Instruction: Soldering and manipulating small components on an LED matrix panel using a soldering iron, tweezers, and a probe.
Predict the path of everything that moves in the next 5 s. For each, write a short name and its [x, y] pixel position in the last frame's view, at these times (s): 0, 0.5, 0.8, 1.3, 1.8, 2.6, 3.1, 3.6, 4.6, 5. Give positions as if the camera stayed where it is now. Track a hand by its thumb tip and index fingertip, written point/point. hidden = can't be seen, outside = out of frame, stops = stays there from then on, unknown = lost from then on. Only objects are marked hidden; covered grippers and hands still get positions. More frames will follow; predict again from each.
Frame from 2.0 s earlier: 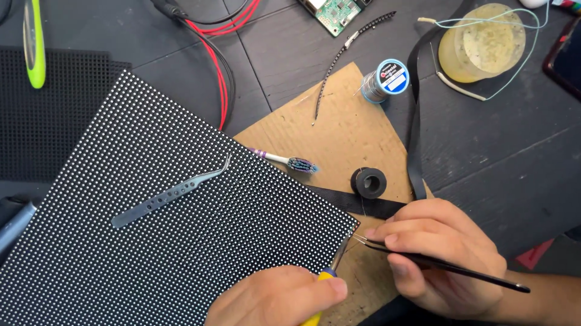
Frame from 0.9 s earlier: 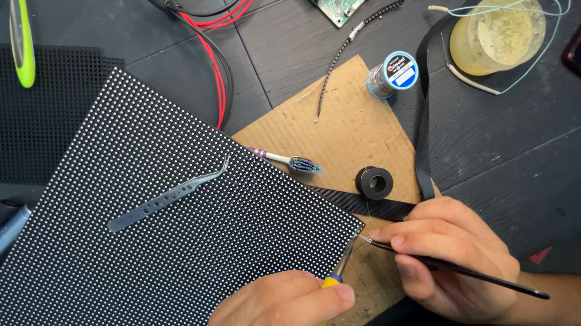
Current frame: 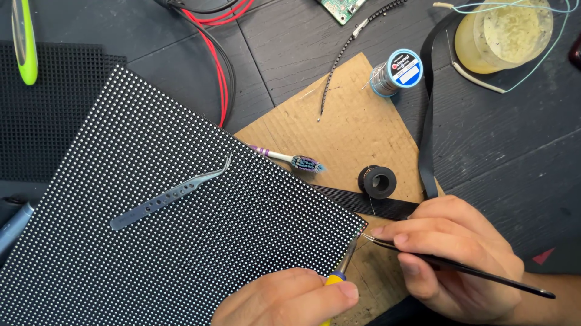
left hand: [323, 313]/[353, 286] [322, 308]/[352, 285] [325, 309]/[351, 282] [323, 308]/[350, 283] [321, 308]/[348, 283] [322, 303]/[349, 282] [323, 302]/[351, 282] [321, 302]/[349, 280] [326, 296]/[351, 281] [325, 296]/[351, 280]

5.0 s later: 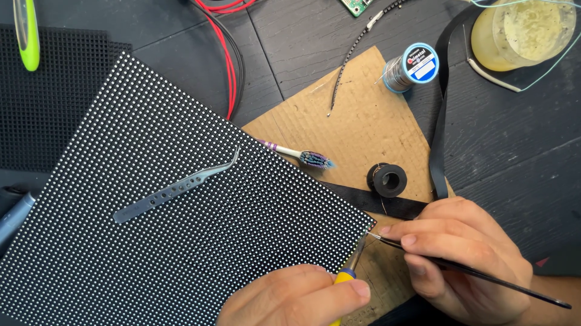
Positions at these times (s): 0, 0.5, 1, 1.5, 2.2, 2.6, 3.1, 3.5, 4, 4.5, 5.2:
left hand: [338, 298]/[365, 282] [336, 301]/[364, 280] [332, 308]/[363, 282] [332, 302]/[360, 283] [331, 301]/[355, 284] [330, 300]/[355, 282] [340, 293]/[359, 280] stops

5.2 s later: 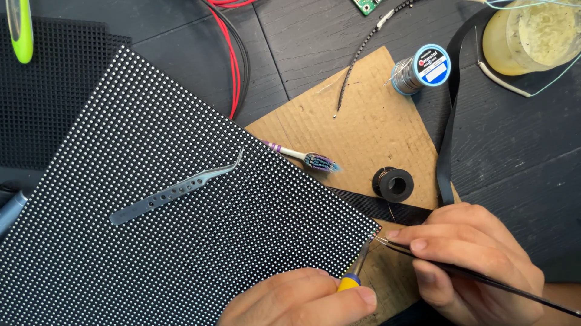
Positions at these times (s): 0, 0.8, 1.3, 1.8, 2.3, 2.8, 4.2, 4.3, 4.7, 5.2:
left hand: [351, 301]/[371, 288] [349, 301]/[368, 291] [349, 298]/[369, 289] [351, 297]/[368, 287] [349, 300]/[370, 289] [349, 299]/[370, 289] [349, 298]/[370, 288] [348, 298]/[369, 287] [345, 300]/[368, 293] [341, 295]/[366, 292]

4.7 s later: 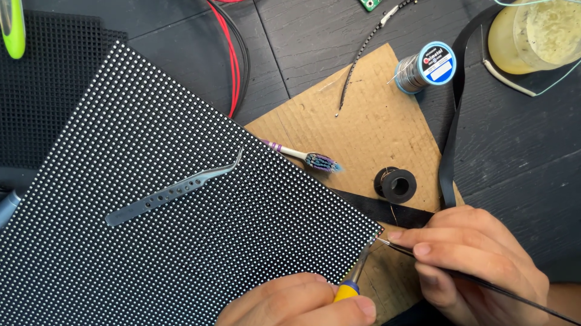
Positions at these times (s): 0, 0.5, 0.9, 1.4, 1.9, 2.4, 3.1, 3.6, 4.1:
black straight tweezers: [480, 283] [478, 282] [473, 281] stops
left hand: [347, 305]/[371, 299] [343, 300]/[369, 298] [341, 302]/[368, 296] [343, 300]/[370, 293] [340, 297]/[370, 292] [340, 295]/[369, 292] [345, 294]/[369, 293] stops

